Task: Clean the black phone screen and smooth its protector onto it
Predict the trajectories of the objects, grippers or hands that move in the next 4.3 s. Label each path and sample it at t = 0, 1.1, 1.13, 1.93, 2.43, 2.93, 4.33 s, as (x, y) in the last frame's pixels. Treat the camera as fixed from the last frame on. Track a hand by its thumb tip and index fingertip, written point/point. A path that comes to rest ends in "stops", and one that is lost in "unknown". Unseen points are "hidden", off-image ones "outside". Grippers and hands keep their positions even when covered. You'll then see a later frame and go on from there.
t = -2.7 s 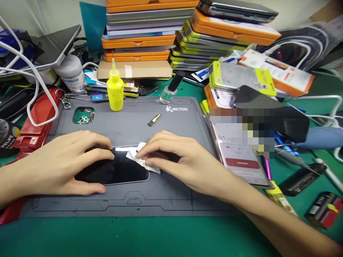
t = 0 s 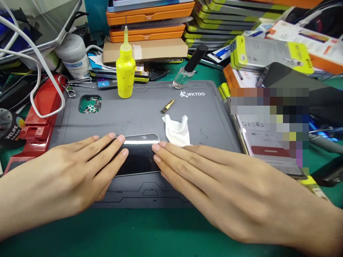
left hand: (104, 176)/(127, 154) (110, 181)/(125, 151) (109, 181)/(125, 150) (121, 177)/(127, 145) (119, 176)/(126, 134) (119, 172)/(125, 138) (110, 172)/(125, 150)
right hand: (184, 185)/(157, 167) (193, 199)/(163, 170) (195, 199)/(163, 170) (203, 200)/(166, 170) (156, 173)/(157, 120) (156, 168)/(150, 125) (153, 168)/(145, 133)

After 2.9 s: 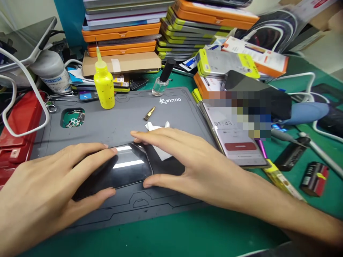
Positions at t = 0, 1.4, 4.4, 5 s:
left hand: (106, 188)/(110, 151) (98, 188)/(111, 163) unknown
right hand: (143, 178)/(133, 136) (140, 179)/(130, 144) (151, 150)/(135, 145) (145, 147)/(134, 145)

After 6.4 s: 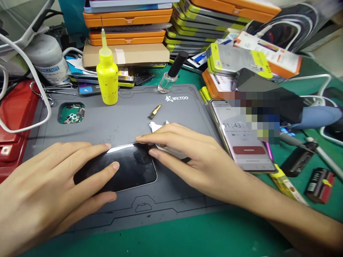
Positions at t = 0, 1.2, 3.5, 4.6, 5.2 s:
right hand: (155, 151)/(140, 143) (148, 169)/(141, 157) (149, 160)/(135, 147) (156, 180)/(141, 169) (158, 196)/(144, 181)

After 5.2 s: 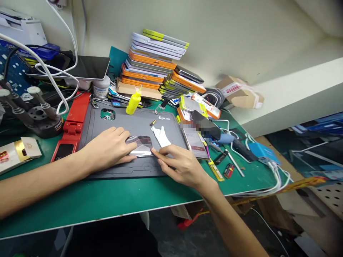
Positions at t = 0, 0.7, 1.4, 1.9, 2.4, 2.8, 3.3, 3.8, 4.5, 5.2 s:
black smartphone: (134, 146) (135, 146) (133, 145) (125, 154) (130, 154) (135, 149) (134, 145) (136, 145) (137, 146) (132, 145)
left hand: (133, 155)/(131, 146) (138, 155)/(136, 143) (134, 155)/(139, 145) (118, 164)/(139, 140) (135, 159)/(148, 140) (136, 153)/(137, 142) (134, 156)/(133, 145) (131, 156)/(131, 145) (132, 158)/(130, 147) (131, 153)/(132, 144)
right hand: (160, 159)/(153, 152) (163, 160)/(157, 151) (164, 160)/(159, 151) (165, 168)/(155, 160) unknown

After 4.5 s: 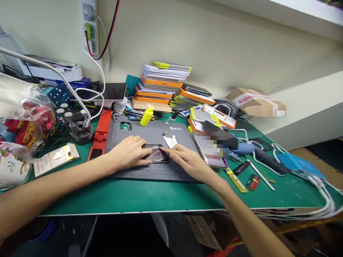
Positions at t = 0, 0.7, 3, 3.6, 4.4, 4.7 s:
black smartphone: (153, 153) (149, 152) (145, 152) (147, 151) (152, 152) (151, 153)
right hand: (171, 154)/(161, 150) (176, 163)/(169, 154) (175, 146)/(171, 147) (169, 150)/(166, 150) (172, 152)/(167, 149) (172, 152)/(166, 149)

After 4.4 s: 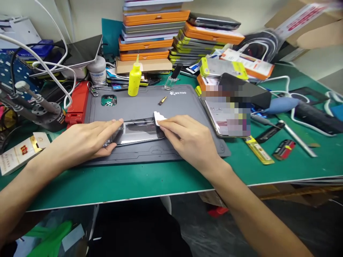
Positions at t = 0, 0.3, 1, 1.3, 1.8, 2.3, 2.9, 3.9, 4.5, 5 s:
white cleaning wipe: (160, 119) (160, 119) (158, 120) (159, 120) (160, 121) (174, 116) (171, 117) (174, 120) (167, 124) (158, 124)
left hand: (114, 143)/(121, 122) (112, 141)/(117, 126) (114, 146)/(114, 131) (115, 145)/(115, 130) (114, 147)/(115, 132) (114, 147)/(115, 132) (115, 146)/(115, 132) (115, 146)/(116, 130) (105, 129)/(110, 123) (101, 128)/(108, 123)
right hand: (163, 127)/(157, 125) (163, 127)/(157, 124) (162, 128)/(157, 125) (162, 127)/(157, 125) (162, 129)/(158, 126) (183, 116)/(179, 117) (180, 117)/(175, 117) (179, 118)/(173, 110) (170, 123)/(164, 115) (159, 122)/(157, 122)

